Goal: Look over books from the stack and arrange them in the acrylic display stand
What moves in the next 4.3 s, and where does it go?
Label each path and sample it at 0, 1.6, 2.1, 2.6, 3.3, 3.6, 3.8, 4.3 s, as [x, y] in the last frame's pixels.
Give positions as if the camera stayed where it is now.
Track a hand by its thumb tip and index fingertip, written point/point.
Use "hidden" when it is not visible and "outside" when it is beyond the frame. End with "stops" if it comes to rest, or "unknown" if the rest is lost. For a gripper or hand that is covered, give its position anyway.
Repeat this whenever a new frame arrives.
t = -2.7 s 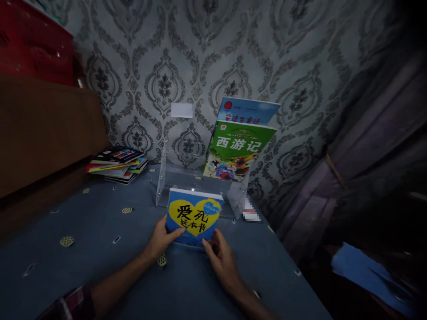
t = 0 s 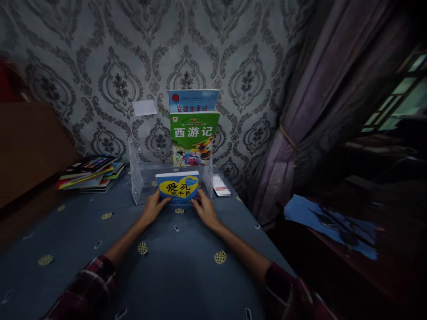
blue book with yellow heart: [177, 188] [198, 159] [196, 162] stops
left hand: [170, 197]/[167, 194] [183, 168]/[183, 163] [184, 169]/[179, 172] [181, 173]/[178, 168] [106, 178]/[102, 172] [98, 173]/[95, 168] [94, 173]/[96, 169] [87, 178]/[91, 173]

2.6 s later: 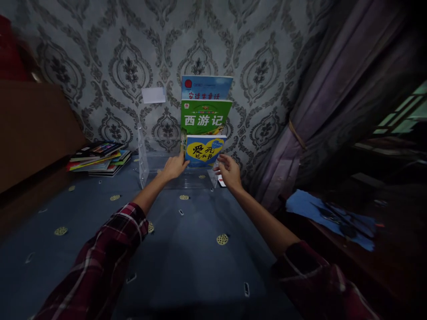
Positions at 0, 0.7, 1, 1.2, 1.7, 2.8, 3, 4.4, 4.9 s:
dark blue illustrated book: [105, 148] [105, 148] [105, 148] [105, 149] [103, 152] [102, 178] [100, 180] [206, 245] [203, 241]
left hand: [188, 161]/[184, 157] [114, 162]/[110, 156] [106, 158]/[104, 152] [102, 157]/[104, 154] [96, 162]/[100, 158] [105, 198]/[104, 196] [106, 198]/[104, 197] [181, 281]/[192, 272] [186, 263]/[194, 256]
right hand: [218, 163]/[217, 155] [191, 206]/[189, 206] [192, 205]/[189, 208] [191, 205]/[189, 207] [191, 205]/[188, 207] [196, 218]/[190, 224] [196, 221]/[189, 224] [225, 211]/[221, 205] [218, 217]/[213, 207]

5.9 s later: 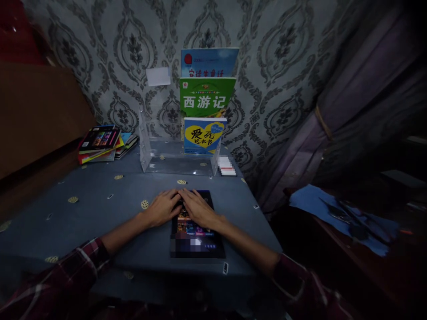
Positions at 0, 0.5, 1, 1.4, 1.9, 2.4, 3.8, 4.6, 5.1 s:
dark blue illustrated book: [196, 223] [197, 224] [197, 224] [196, 223] [198, 224] [195, 223] [183, 202] stops
left hand: [179, 205]/[182, 199] [180, 205]/[181, 199] [180, 205]/[181, 199] [179, 204]/[181, 199] [178, 209]/[182, 199] [181, 205]/[184, 193] [175, 190]/[181, 186] [191, 224]/[205, 224] [173, 198]/[181, 193]
right hand: [185, 203]/[176, 193] [190, 201]/[183, 192] [202, 198]/[194, 193] [208, 199]/[199, 195] [215, 217]/[206, 209] [213, 218]/[205, 209] [197, 186]/[190, 180] [197, 189]/[190, 183] [182, 213]/[174, 211]

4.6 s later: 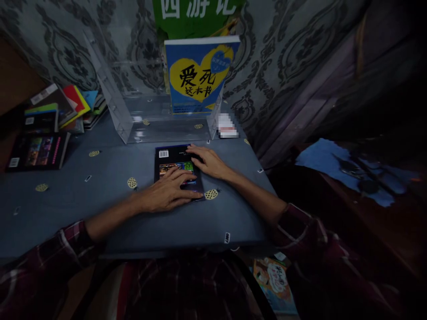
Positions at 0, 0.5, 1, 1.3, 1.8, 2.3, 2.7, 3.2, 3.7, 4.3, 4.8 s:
dark blue illustrated book: [178, 172] [176, 175] [176, 175] [176, 175] [176, 176] [176, 176] [176, 173] [176, 156] [176, 154] [185, 177] [186, 177]
left hand: [189, 200]/[204, 198] [165, 173]/[174, 166] [165, 174]/[174, 167] [165, 173]/[171, 165] [160, 165]/[159, 154] [162, 163]/[161, 156] [162, 159]/[160, 152] [158, 144]/[155, 134] [157, 154]/[158, 149] [160, 192]/[181, 190] [169, 173]/[171, 159]
right hand: [192, 159]/[183, 152] [176, 189]/[168, 188] [180, 222]/[166, 212] [199, 214]/[185, 208] [198, 182]/[189, 176] [201, 168]/[197, 160] [201, 166]/[197, 166] [195, 157]/[197, 157] [201, 155]/[197, 152] [208, 168]/[195, 168] [173, 169]/[158, 156]

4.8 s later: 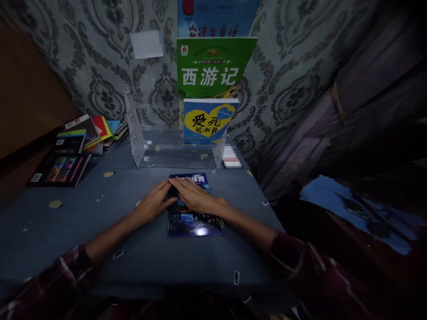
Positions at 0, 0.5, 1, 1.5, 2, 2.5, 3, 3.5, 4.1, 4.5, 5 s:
dark blue illustrated book: [192, 204] [191, 204] [191, 203] [191, 203] [192, 203] [192, 202] [183, 194] [178, 193] [182, 194] stops
left hand: [177, 198]/[179, 185] [177, 198]/[177, 185] [184, 194]/[189, 184] [197, 198]/[209, 195] [198, 225]/[220, 229] [207, 240]/[219, 230] [152, 212]/[167, 213] [149, 184]/[158, 176] [165, 212]/[167, 207] [201, 212]/[199, 200] [200, 209]/[198, 203]
right hand: [180, 195]/[167, 181] [196, 190]/[190, 176] [207, 182]/[200, 171] [208, 183]/[200, 172] [208, 184]/[198, 173] [206, 186]/[197, 175] [209, 206]/[207, 198] [193, 199]/[190, 190] [197, 188]/[190, 181] [207, 178]/[199, 177] [217, 195]/[210, 195]

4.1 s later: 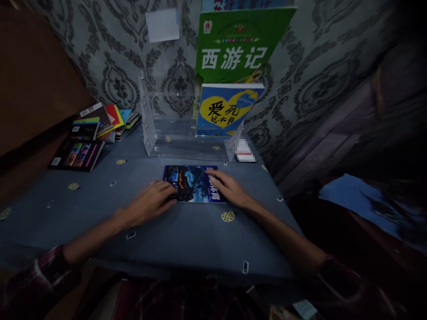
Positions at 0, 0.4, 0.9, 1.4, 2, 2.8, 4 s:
left hand: [176, 200]/[178, 196] [211, 203]/[210, 191] [211, 200]/[208, 194] [206, 197]/[206, 197] [210, 202]/[208, 195] [174, 215]/[174, 199] [163, 223]/[172, 215]
right hand: [209, 179]/[202, 173] [220, 170]/[211, 169] [230, 187]/[222, 187] [230, 188]/[223, 189] [222, 203]/[223, 203] [221, 189]/[215, 187] [174, 230]/[166, 214]

